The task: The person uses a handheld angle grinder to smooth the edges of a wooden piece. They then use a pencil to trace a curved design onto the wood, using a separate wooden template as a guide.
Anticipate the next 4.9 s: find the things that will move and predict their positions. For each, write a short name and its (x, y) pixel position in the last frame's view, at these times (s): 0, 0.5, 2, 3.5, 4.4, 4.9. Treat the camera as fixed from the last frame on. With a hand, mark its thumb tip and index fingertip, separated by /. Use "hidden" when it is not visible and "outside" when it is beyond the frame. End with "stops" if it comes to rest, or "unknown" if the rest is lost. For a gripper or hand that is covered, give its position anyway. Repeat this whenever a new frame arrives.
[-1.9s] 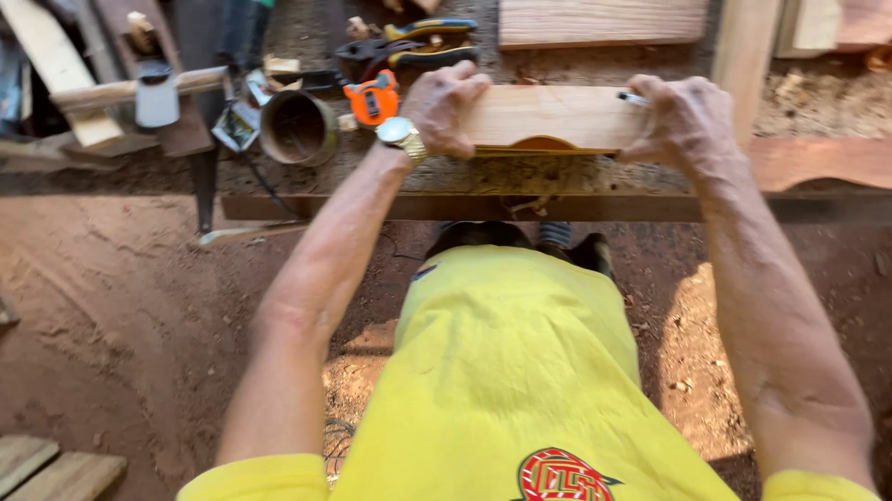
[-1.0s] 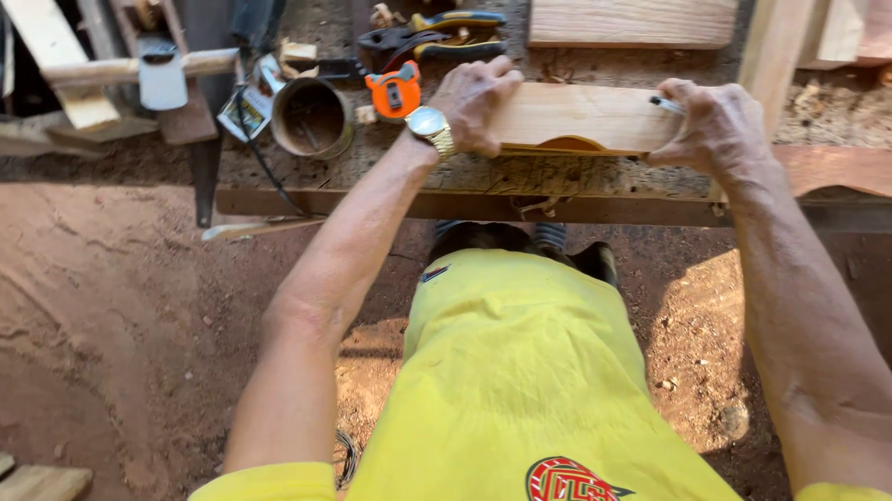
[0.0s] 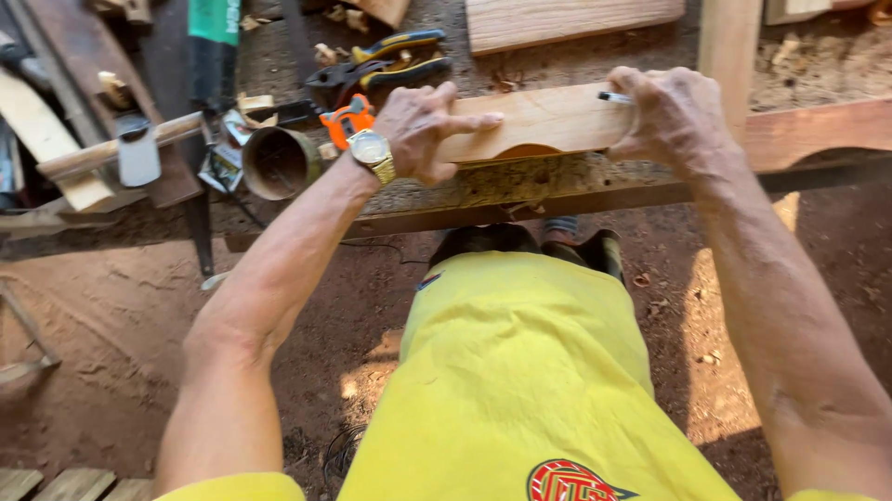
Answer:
pale wooden template with curved edge: (530, 122) (531, 125) (535, 122) (533, 113) (533, 108) (534, 104)
silver pen with black tip: (619, 99) (625, 100) (562, 193) (526, 167) (555, 171) (493, 204)
right hand: (616, 134)/(615, 79) (620, 142)/(616, 84) (590, 175)/(548, 166) (509, 151)/(508, 150) (552, 150)/(552, 150) (486, 193)/(485, 195)

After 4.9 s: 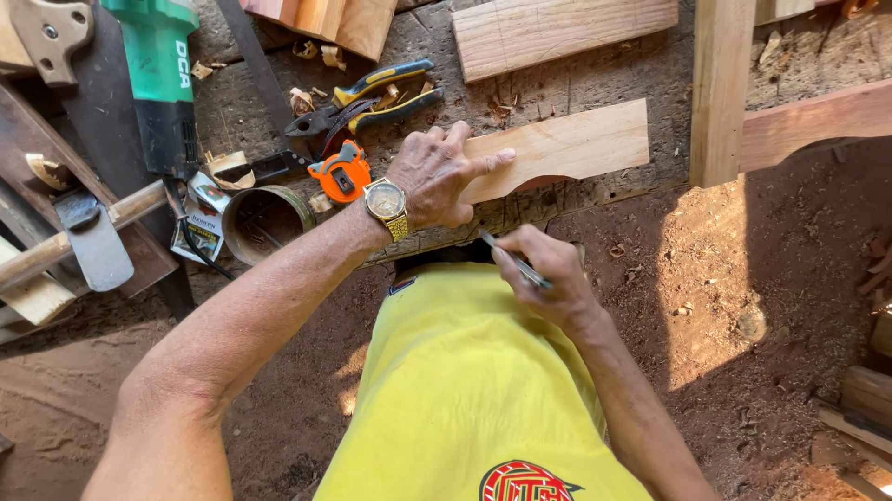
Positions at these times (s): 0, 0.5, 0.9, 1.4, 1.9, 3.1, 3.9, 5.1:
pale wooden template with curved edge: (548, 149) (548, 163) (829, 123) (792, 196) (715, 220) (699, 204) (560, 156) (520, 146)
silver pen with black tip: (516, 260) (630, 165) (828, 188) (803, 241) hidden (724, 265) (628, 165) (616, 115)
reddish wooden board: (545, 181) (549, 159) (553, 141) (349, 59) (240, 45) (214, 46) stops
reddish wooden board: (272, 8) (272, 8) (272, 8) (272, 8) (272, 8) (560, 160) (489, 218) (489, 218)
left hand: (460, 202)/(513, 144) (466, 208)/(505, 121) (502, 209)/(505, 121) (379, 126)/(316, 77) (244, 64)/(191, 30) (488, 193)/(518, 120) (485, 222)/(457, 104) (433, 182)/(441, 127)
right hand: (508, 250)/(506, 251) (576, 196)/(569, 121) (771, 192)/(796, 155) (749, 248)/(768, 227) (682, 260)/(709, 233) (687, 253)/(698, 217) (594, 184)/(613, 129) (618, 167)/(606, 93)

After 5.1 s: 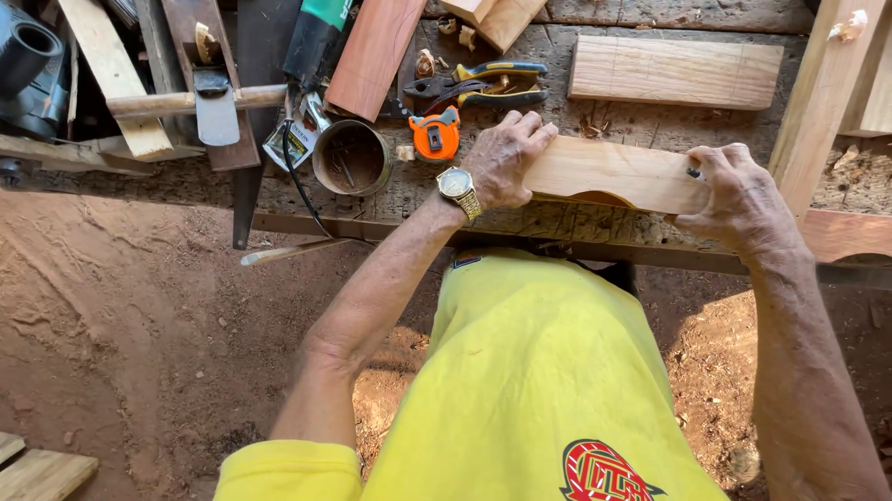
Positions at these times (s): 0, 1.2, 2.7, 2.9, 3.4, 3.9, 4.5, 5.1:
pale wooden template with curved edge: (606, 173) (610, 172) (611, 176) (600, 172) (586, 153) (587, 155) (588, 156) (580, 152)
silver pen with black tip: (695, 173) (710, 167) (683, 164) (678, 156) (663, 137) (676, 142) (679, 144) (666, 141)
left hand: (522, 180)/(550, 133) (528, 182)/(550, 131) (526, 182)/(540, 159) (519, 179)/(532, 147) (500, 171)/(515, 133) (505, 167)/(521, 128) (509, 167)/(525, 126) (511, 168)/(529, 115)
right hand: (686, 220)/(692, 152) (690, 217)/(696, 147) (664, 209)/(677, 150) (662, 207)/(670, 137) (655, 196)/(660, 126) (665, 194)/(666, 126) (661, 194)/(666, 124) (657, 190)/(663, 124)

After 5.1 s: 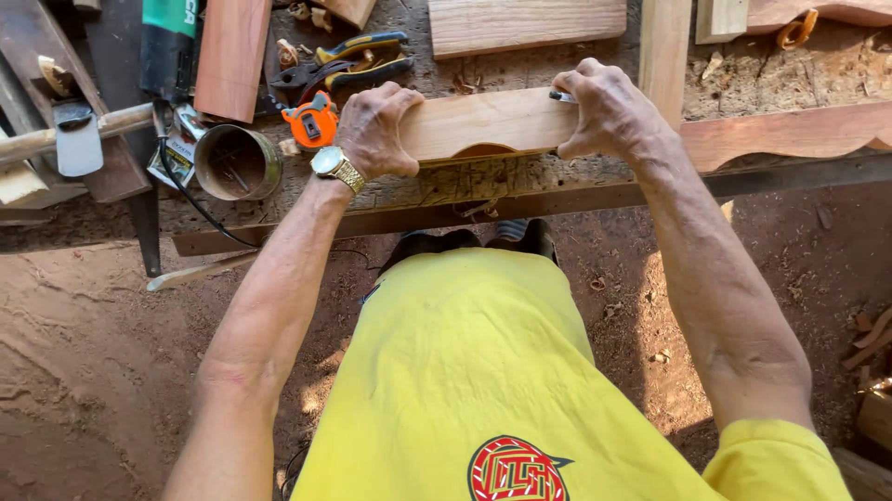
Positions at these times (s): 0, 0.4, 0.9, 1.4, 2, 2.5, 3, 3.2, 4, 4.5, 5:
pale wooden template with curved edge: (482, 124) (482, 124) (491, 126) (499, 127) (504, 126) (510, 136) (515, 133) (519, 129) (526, 124) (524, 120) (501, 129)
silver pen with black tip: (563, 96) (565, 95) (566, 100) (579, 90) (579, 91) (534, 211) (503, 183) (483, 183) (537, 184) (570, 210) (562, 146)
left hand: (418, 154)/(420, 97) (414, 153)/(421, 94) (418, 151)/(425, 103) (425, 152)/(428, 106) (506, 119)/(490, 111) (510, 139)/(495, 110) (511, 141)/(497, 113) (512, 137)/(499, 108) (519, 133)/(504, 106) (525, 134)/(504, 100) (430, 175)/(450, 98)
right hand: (567, 147)/(556, 79) (563, 149)/(552, 79) (571, 154)/(557, 82) (541, 124)/(555, 88) (541, 124)/(561, 85) (574, 199)/(532, 180) (504, 166)/(500, 158) (482, 166)/(478, 158) (532, 168)/(525, 160) (576, 201)/(571, 192) (506, 162)/(515, 91)

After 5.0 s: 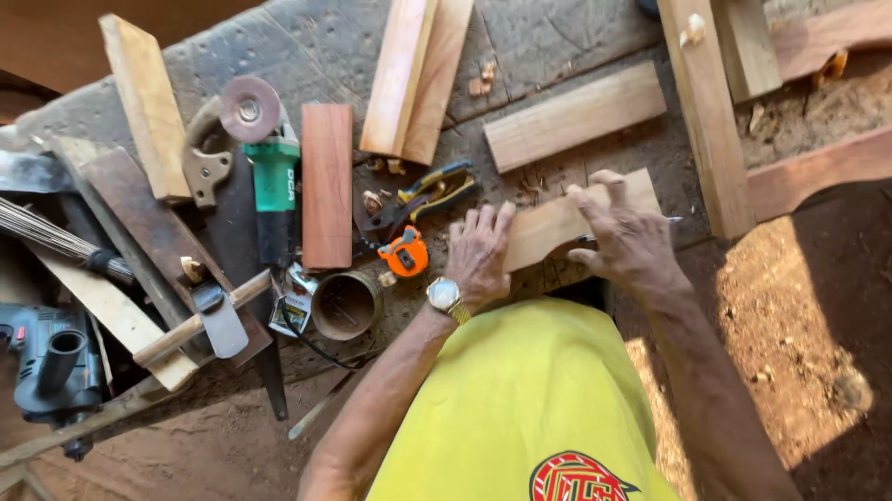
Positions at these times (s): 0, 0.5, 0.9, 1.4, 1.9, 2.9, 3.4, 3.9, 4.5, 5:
pale wooden template with curved edge: (562, 223) (790, 228) (736, 271) (642, 251) (711, 256) (504, 221) stops
silver pen with black tip: (627, 230) (652, 250) (671, 267) (696, 288) (763, 310) (627, 192) (581, 188) (612, 186) (580, 189) (576, 189)
reddish wooden board: hidden (538, 226) (445, 205) (309, 201) (289, 191) stops
orange-yellow wooden board: (399, 72) (399, 72) (399, 72) (399, 72) (503, 165) (519, 251) stops
left hand: (502, 272)/(508, 206) (474, 264)/(482, 209) (420, 277)/(382, 241) (395, 163)/(349, 137) (469, 203)/(444, 173) (427, 255)/(441, 206) (431, 254)/(446, 212) (442, 263)/(449, 219) (439, 264)/(450, 215) (442, 261)/(449, 211)
right hand: (574, 251)/(570, 192) (762, 266)/(794, 239) (718, 306)/(741, 285) (637, 283)/(676, 252) (691, 287)/(730, 263) (587, 242)/(564, 173) (592, 218)/(578, 175) stops

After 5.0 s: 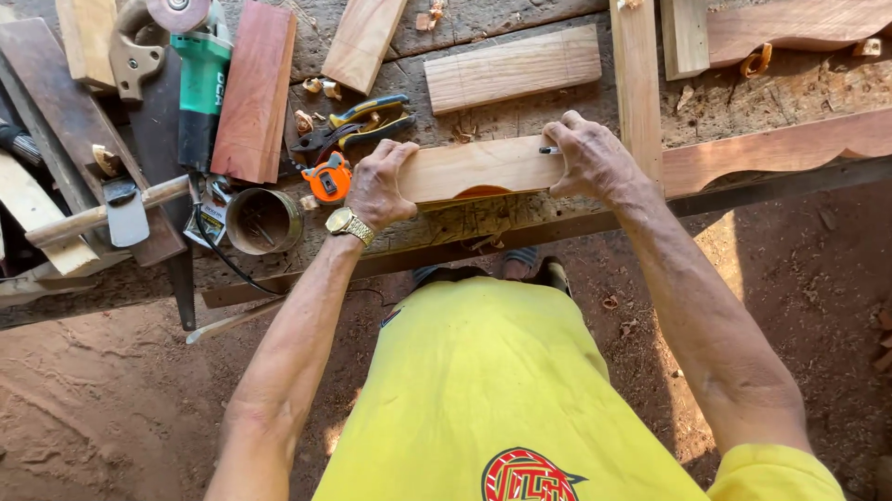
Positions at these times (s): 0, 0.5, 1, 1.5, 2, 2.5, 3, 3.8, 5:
pale wooden template with curved edge: (478, 168) (481, 167) (490, 168) (487, 170) (481, 171) (482, 171) (486, 175) (507, 177) (498, 169)
silver pen with black tip: (552, 150) (559, 154) (570, 154) (569, 153) (557, 156) (557, 159) (568, 158) (554, 254) (455, 235)
left hand: (405, 200)/(420, 147) (408, 201)/(421, 146) (416, 202)/(421, 152) (412, 203)/(423, 152) (408, 201)/(424, 149) (407, 203)/(423, 149) (415, 208)/(424, 154) (507, 180)/(503, 141) (489, 179)/(479, 152)
right hand: (558, 183)/(553, 138) (559, 190)/(558, 142) (566, 190)/(554, 133) (564, 191)/(557, 137) (558, 190)/(554, 143) (557, 193)/(556, 146) (566, 196)/(556, 139) (610, 251)/(546, 224) (456, 217)/(452, 209)

